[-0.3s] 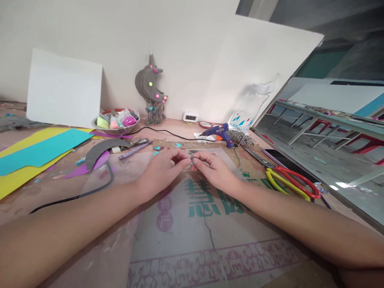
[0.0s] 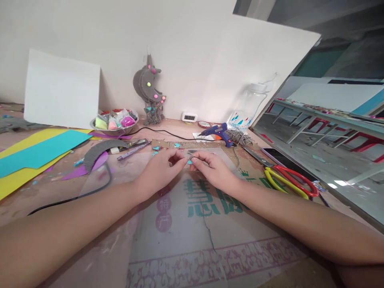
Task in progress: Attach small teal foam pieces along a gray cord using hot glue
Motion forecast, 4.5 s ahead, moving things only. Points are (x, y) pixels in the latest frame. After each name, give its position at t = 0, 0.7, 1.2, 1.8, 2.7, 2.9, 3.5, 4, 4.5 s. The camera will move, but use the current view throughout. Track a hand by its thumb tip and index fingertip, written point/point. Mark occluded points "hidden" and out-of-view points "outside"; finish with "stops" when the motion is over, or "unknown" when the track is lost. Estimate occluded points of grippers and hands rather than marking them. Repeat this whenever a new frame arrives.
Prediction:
small teal foam piece: (190, 162) (190, 158) (189, 159) (193, 154) (189, 161) (189, 164) (190, 156) (189, 155) (185, 150)
left hand: (186, 160)/(185, 167) (187, 161)/(189, 166) (185, 159)/(186, 166) (189, 157)/(191, 152) (185, 153)/(189, 156) (188, 160)/(188, 167) (187, 156)/(188, 158) (186, 155)/(187, 160) (183, 150)/(182, 156)
right hand: (192, 159)/(192, 169) (191, 159)/(192, 169) (191, 159)/(190, 165) (197, 153)/(196, 159) (194, 158)/(193, 165) (193, 159)/(192, 164) (193, 158)/(192, 164) (185, 170)/(180, 159) (185, 180)/(183, 168)

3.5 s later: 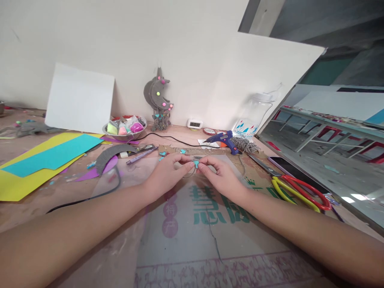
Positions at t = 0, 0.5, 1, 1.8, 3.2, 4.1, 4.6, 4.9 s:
small teal foam piece: (196, 163) (195, 162) (191, 157) (192, 159) hidden hidden hidden hidden
gray cord: (244, 166) (244, 166) (244, 165) (244, 168) (227, 195) stops
long translucent glue stick: hidden hidden hidden hidden hidden hidden (226, 96) (213, 101)
left hand: (194, 163)/(195, 165) (193, 162)/(193, 167) (190, 157)/(189, 163) (191, 160)/(188, 166) (185, 168)/(183, 174) (188, 177)/(186, 179) (199, 185)/(190, 183) (198, 181)/(193, 182)
right hand: (199, 165)/(199, 171) (191, 177)/(187, 166) (191, 187)/(189, 175) (232, 136)/(238, 146) (189, 132)/(187, 131) unknown

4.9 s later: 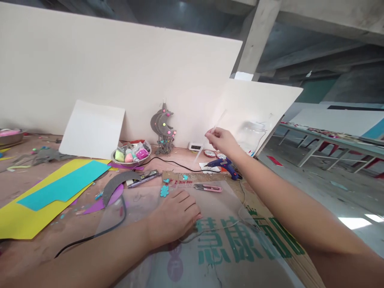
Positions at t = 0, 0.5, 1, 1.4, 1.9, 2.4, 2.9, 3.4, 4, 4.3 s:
long translucent glue stick: (211, 134) (246, 129) (293, 136) (296, 139) (300, 139) (294, 136) (277, 137) (270, 135) (275, 139) (271, 136)
left hand: (200, 215)/(195, 215) (201, 217)/(196, 218) (198, 215)/(198, 217) (198, 215)/(198, 216) (197, 215)/(197, 217) (198, 214)/(197, 216) (199, 214)/(197, 216) (199, 213)/(198, 215) (199, 201)/(196, 206) (196, 189)/(192, 195)
right hand: (207, 135)/(208, 138) (214, 147)/(213, 150) (247, 146)/(248, 151) (248, 149)/(248, 153) (247, 148)/(248, 152) (245, 149)/(246, 153) (235, 149)/(239, 154) (231, 147)/(234, 155) (230, 145)/(230, 150) (230, 145)/(229, 151)

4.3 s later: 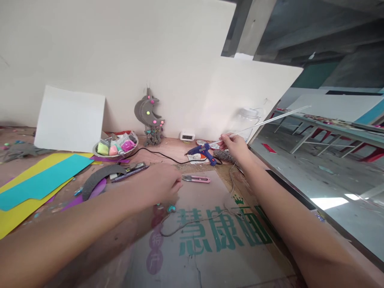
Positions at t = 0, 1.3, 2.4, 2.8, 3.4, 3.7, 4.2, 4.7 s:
blue hot glue gun: (202, 150) (209, 149) (210, 152) (210, 153) (210, 153) (209, 154) (231, 132) (222, 169)
long translucent glue stick: (263, 123) (261, 123) (261, 122) (264, 124) (262, 143) (258, 151) (291, 161) (291, 200)
left hand: (181, 181)/(176, 188) (208, 154)/(204, 150) (208, 151)/(208, 146) (208, 154)/(207, 149) (207, 154)/(207, 149) (208, 152)/(207, 147) (210, 143)/(205, 151) unknown
right hand: (220, 134)/(220, 141) (225, 137)/(227, 137) (221, 141)/(225, 143) (219, 142)/(222, 146) (214, 157)/(211, 153) (205, 162)/(207, 159) (221, 141)/(219, 143) (209, 176)/(208, 182)

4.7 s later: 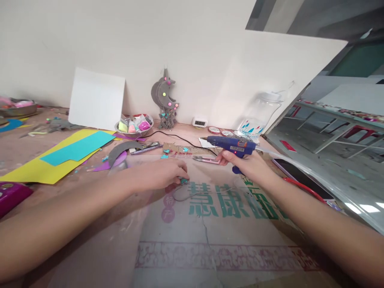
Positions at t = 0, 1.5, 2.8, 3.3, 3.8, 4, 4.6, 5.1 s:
small teal foam piece: hidden (195, 173) (188, 160) stops
gray cord: hidden (218, 196) (201, 191) (202, 191) (202, 191) (204, 191) (211, 192) (211, 191)
blue hot glue gun: (235, 146) (225, 167) (220, 171) stops
long translucent glue stick: (306, 172) (290, 201) (282, 196) (284, 195) (287, 195) (284, 192) stops
right hand: (222, 151)/(220, 159) (210, 172)/(210, 170) (209, 176)/(214, 176) (211, 174)/(215, 175) (211, 173)/(212, 171) (211, 173)/(212, 171) (213, 173)/(216, 171) (212, 173)/(216, 174)

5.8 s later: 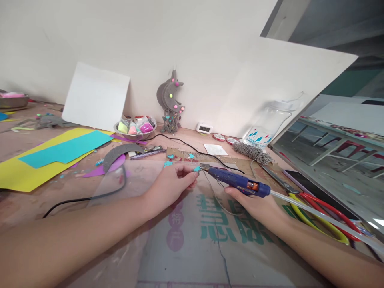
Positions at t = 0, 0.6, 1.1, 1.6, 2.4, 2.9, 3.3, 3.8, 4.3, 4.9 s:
gray cord: (222, 207) (222, 205) (218, 200) (249, 169) (253, 170) (252, 171) (252, 170) (252, 170) (251, 170) (255, 174)
blue hot glue gun: (238, 182) (238, 181) (251, 169) (239, 139) (233, 144) (232, 144) (232, 143) (232, 143) (232, 143) (238, 144)
long translucent glue stick: (325, 218) (325, 217) (341, 200) (320, 140) (288, 140) (299, 145) (295, 141) (298, 145) (298, 145) (307, 146)
right hand: (225, 185)/(223, 179) (226, 184)/(230, 187) (240, 174)/(238, 184) (233, 143)/(237, 147) (234, 151)/(235, 150) (234, 151)/(234, 149) (234, 150)/(235, 148) (233, 150)/(233, 148) (236, 150)/(235, 149) (206, 181)/(202, 170)

